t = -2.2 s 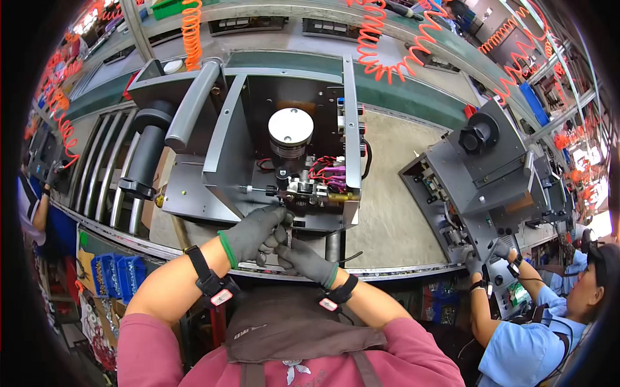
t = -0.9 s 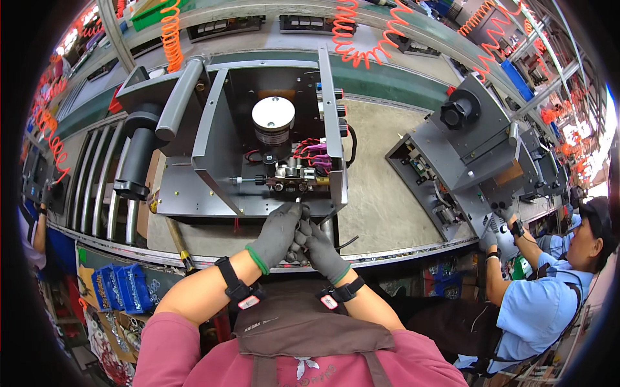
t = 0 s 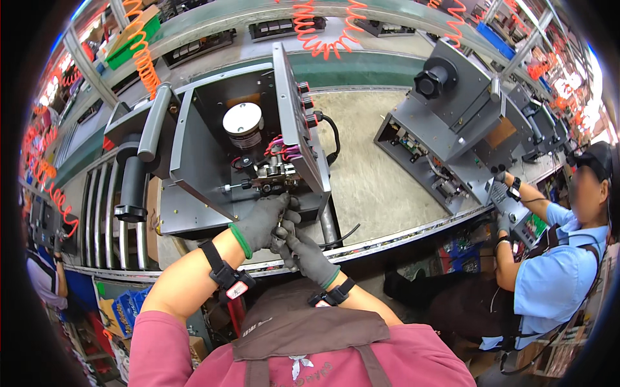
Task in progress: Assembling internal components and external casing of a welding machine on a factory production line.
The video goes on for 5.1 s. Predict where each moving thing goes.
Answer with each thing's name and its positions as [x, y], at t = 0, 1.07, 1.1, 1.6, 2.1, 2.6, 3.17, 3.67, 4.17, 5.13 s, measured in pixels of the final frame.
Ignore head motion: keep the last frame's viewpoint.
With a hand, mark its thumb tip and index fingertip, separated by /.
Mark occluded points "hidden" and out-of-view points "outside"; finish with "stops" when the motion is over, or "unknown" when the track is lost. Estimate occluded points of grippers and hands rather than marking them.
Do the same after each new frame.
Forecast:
small silver wrench: [282, 221] [290, 221] [290, 221] [275, 219] [282, 224] [278, 219] [285, 226] [274, 229] [296, 228] [294, 229]
left hand: [286, 196]/[295, 209] [276, 191]/[284, 202] [276, 191]/[284, 202] [274, 190]/[278, 202] [277, 195]/[281, 208] [272, 195]/[279, 206] [270, 196]/[274, 206] [274, 196]/[280, 208] [285, 195]/[294, 213] [288, 200]/[300, 208]
right hand: [291, 230]/[282, 234] [285, 225]/[275, 229] [286, 225]/[275, 229] [271, 218]/[264, 210] [276, 226]/[269, 222] [271, 229]/[272, 213] [276, 236]/[270, 228] [267, 239]/[264, 227] [287, 243]/[287, 248] [290, 230]/[286, 222]

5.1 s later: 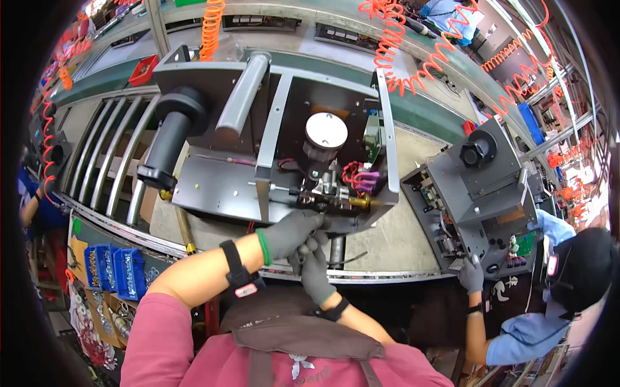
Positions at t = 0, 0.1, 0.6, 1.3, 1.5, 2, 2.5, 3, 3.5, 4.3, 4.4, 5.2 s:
large combination wrench: hidden hidden hidden hidden hidden hidden hidden hidden hidden [105, 311] [135, 298] [244, 232]
small silver wrench: [312, 242] [314, 241] [296, 247] [231, 284] [192, 309] [152, 314] hidden hidden hidden hidden hidden hidden
short steel spanner: hidden hidden [296, 265] [266, 301] hidden hidden hidden hidden hidden hidden hidden [225, 264]
left hand: [322, 216]/[328, 226] [322, 217]/[327, 226] [293, 259]/[294, 257] [236, 270]/[255, 278] [201, 308]/[202, 311] [159, 318]/[148, 316] [133, 315]/[126, 309] [134, 311]/[129, 312] [97, 325]/[92, 331] [86, 313]/[83, 297] [102, 290]/[103, 273] [193, 220]/[218, 217]
right hand: [308, 243]/[305, 233] [309, 240]/[306, 232] [313, 245]/[304, 247] [306, 246]/[311, 221] [302, 190]/[332, 165] [309, 195]/[309, 173] [303, 251]/[301, 231] [303, 278]/[298, 265] [310, 282]/[305, 273] [270, 285]/[261, 276] [259, 289]/[248, 271] [242, 283]/[246, 266]

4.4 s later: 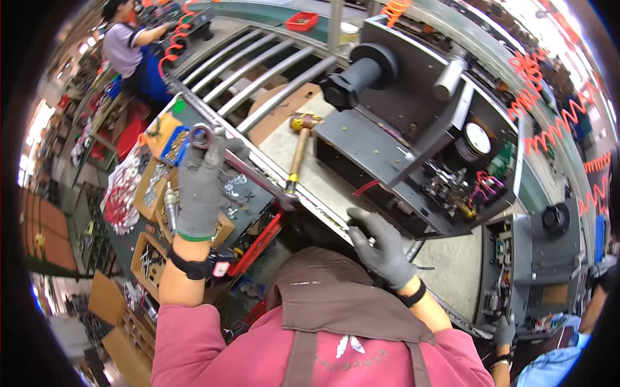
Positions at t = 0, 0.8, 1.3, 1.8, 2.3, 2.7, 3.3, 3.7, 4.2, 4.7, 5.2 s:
large combination wrench: [242, 169] [371, 181] [326, 189] [327, 219] [288, 177] [390, 193] [442, 275] [458, 248] [454, 217] [425, 234] [422, 273]
short steel spanner: hidden [342, 196] [316, 213] [318, 239] [288, 222] [209, 203] hidden hidden hidden hidden hidden
left hand: [216, 139]/[222, 132] [340, 145]/[360, 155] [281, 156]/[298, 155] [255, 152]/[270, 155] [279, 236]/[284, 222] [205, 209]/[201, 196] [413, 224]/[416, 229] [432, 206]/[438, 185] [436, 208]/[454, 183] [435, 202]/[447, 186] [438, 208]/[447, 188]
right hand: [355, 233]/[358, 213] [342, 222]/[353, 211] [322, 223]/[320, 231] [328, 243]/[327, 257] [302, 208]/[296, 213] [370, 207]/[356, 210] [434, 256]/[421, 249] [451, 240]/[453, 233] [452, 200]/[455, 207] [422, 231]/[428, 229] [411, 270]/[422, 265]

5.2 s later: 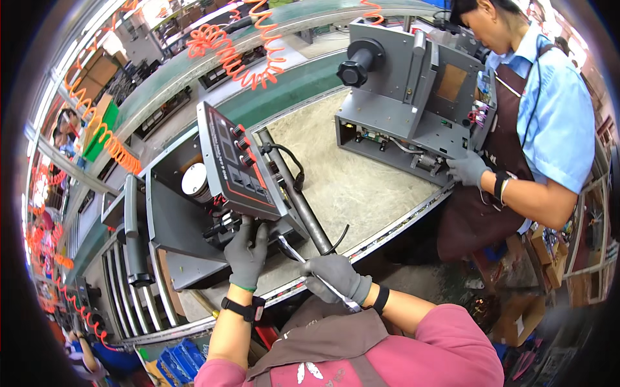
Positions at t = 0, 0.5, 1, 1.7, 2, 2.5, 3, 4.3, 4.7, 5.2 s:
large combination wrench: [315, 274] [300, 254] [285, 251] [279, 244] [291, 250] [269, 239] [290, 257] [263, 253] [300, 250] [296, 252]
left hand: [264, 227]/[250, 210] [278, 232]/[253, 207] [253, 230]/[239, 206] [248, 235]/[244, 206] [249, 237]/[244, 202] [249, 234]/[248, 200] [249, 230]/[247, 197] [248, 231]/[248, 200] [247, 236]/[243, 202] [243, 241]/[241, 205]
right hand: [306, 283]/[305, 272] [293, 257]/[290, 253] [278, 254]/[271, 248] [250, 234]/[252, 229] [284, 250]/[280, 248] [243, 235]/[245, 231] [261, 237]/[262, 232] [241, 244]/[252, 240] [295, 256]/[297, 251] [290, 262]/[288, 256]

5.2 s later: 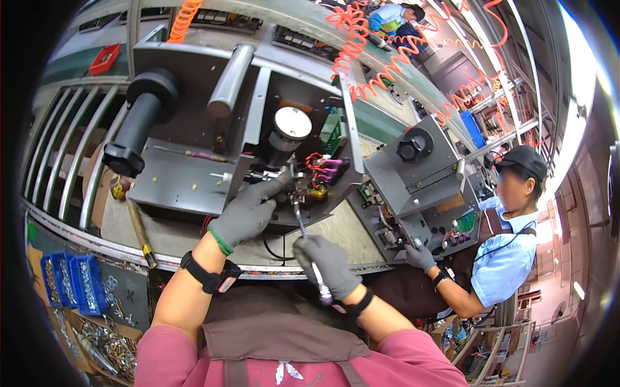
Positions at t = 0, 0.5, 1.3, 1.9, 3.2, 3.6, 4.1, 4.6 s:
large combination wrench: [308, 247] [323, 239] [298, 240] [324, 239] [303, 251] [313, 247] [320, 201] [323, 212]
left hand: [268, 207]/[288, 175] [276, 200]/[296, 176] [271, 203]/[292, 176] [275, 201]/[295, 176] [275, 208]/[296, 176] [277, 205]/[298, 179] [289, 204]/[298, 178] [282, 207]/[292, 184]
right hand: [296, 251]/[299, 245] [288, 210]/[298, 213] [287, 241]/[290, 236] [307, 236]/[306, 229] [288, 250]/[288, 234] [296, 242]/[301, 236] [281, 196]/[293, 198] [289, 191]/[292, 192]

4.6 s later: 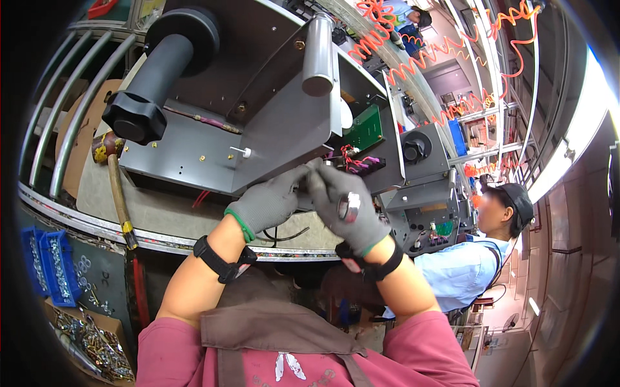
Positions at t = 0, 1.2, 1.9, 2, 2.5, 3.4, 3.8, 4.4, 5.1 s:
large combination wrench: [345, 203] [295, 219] [286, 178] [288, 180] [315, 196] [76, 314] [91, 344] [86, 342] [86, 342]
thin purple-handled tool: [208, 121] [208, 121] [208, 121] [208, 121] [208, 121] [208, 121] [184, 113] [148, 148] [87, 344]
left hand: [295, 190]/[307, 168] [287, 192]/[295, 159] [270, 187]/[245, 150] [272, 187]/[244, 150] [283, 188]/[287, 149] [91, 336]/[77, 322] [84, 280]/[69, 266] [143, 212]/[123, 200] [139, 219]/[135, 217]
right hand: [313, 176]/[314, 178] [290, 199]/[296, 189] [280, 200]/[291, 158] [282, 200]/[294, 158] [294, 205]/[287, 182] [184, 144]/[189, 114] [193, 130]/[197, 110] [159, 156]/[169, 139] [73, 319]/[69, 298]

